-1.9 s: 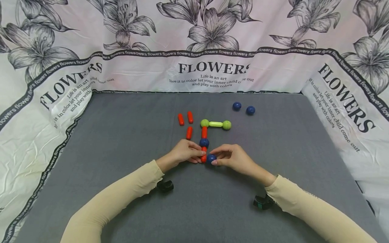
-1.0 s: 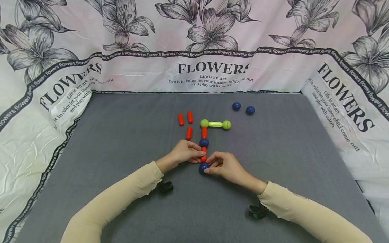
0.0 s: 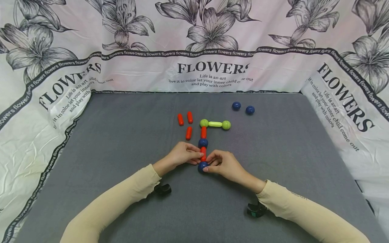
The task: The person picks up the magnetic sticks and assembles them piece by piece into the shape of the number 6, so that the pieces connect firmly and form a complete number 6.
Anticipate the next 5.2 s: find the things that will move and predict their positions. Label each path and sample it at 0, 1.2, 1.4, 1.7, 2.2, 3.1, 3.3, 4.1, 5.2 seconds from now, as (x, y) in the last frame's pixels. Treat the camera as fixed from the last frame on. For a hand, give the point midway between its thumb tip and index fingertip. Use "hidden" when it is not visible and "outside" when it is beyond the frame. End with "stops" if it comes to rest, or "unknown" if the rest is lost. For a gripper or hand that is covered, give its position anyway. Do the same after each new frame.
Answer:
red magnetic stick: (190, 117) (190, 117) (190, 117) (190, 117) (190, 117) (190, 118) (190, 117) (200, 112) (216, 140)
left hand: (206, 154) (206, 167) stops
right hand: (208, 165) (215, 135) (210, 123) (202, 114) (195, 111) (195, 118) (195, 117) (203, 113) (218, 140)

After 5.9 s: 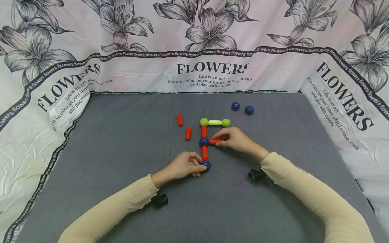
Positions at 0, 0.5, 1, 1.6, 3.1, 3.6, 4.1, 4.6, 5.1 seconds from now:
red magnetic stick: (180, 120) (180, 120) (180, 120) (180, 120) (180, 122) (180, 121) (181, 118) (197, 126) (215, 150)
right hand: (217, 142) (217, 143) (217, 139) (200, 116) (185, 121) (184, 121) (185, 117) (198, 126) (216, 152)

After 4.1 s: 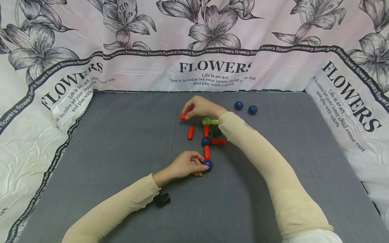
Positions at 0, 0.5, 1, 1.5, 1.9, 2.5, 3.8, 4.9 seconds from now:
red magnetic stick: (184, 117) (199, 125) (218, 150) (220, 164) stops
left hand: (210, 165) (210, 165) (210, 165) (210, 165) (210, 165) (210, 165) (223, 141) (223, 143)
right hand: (187, 117) (200, 126) (218, 151) (221, 164) (219, 165) (219, 165) (242, 131) (254, 106)

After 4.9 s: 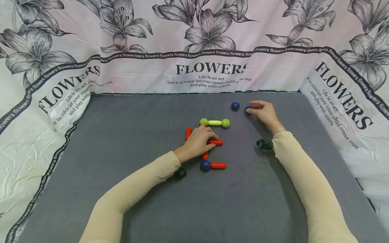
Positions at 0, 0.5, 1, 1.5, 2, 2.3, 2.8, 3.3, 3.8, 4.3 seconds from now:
blue magnetic ball: (249, 109) (248, 111) (243, 120) (234, 132) (230, 138) stops
left hand: (220, 143) (220, 142) (220, 142) (220, 142) (220, 142) (220, 142) (220, 142) (220, 142) (218, 140) (212, 156)
right hand: (251, 107) (249, 109) (243, 118) (234, 131) (230, 137) (229, 138) stops

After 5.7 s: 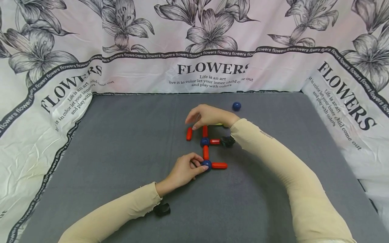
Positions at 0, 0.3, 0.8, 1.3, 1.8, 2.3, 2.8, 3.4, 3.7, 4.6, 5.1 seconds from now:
red magnetic stick: (189, 134) (189, 134) (190, 134) (189, 134) (187, 133) (192, 126) (213, 124) (230, 134) (232, 140) (231, 154) (230, 154)
left hand: (209, 164) (209, 164) (209, 164) (209, 164) (209, 164) (209, 165) (209, 165) (207, 162) (213, 147) (229, 140) (229, 140)
right hand: (193, 127) (191, 131) (192, 134) (191, 134) (191, 133) (196, 127) (214, 125) (233, 136) (235, 142) (233, 155) (233, 154)

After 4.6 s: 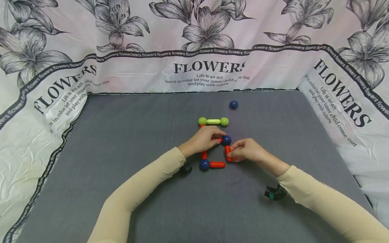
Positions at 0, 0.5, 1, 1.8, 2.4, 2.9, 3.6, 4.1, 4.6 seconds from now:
blue magnetic ball: (233, 105) (233, 105) (233, 105) (233, 105) (233, 105) (233, 105) (234, 105) (234, 106) (231, 121)
left hand: (227, 139) (227, 138) (226, 139) (226, 139) (226, 139) (224, 141) (221, 163) stops
right hand: (231, 154) (231, 153) (231, 152) (230, 152) (231, 152) (239, 133) (235, 102) (235, 104) (232, 119)

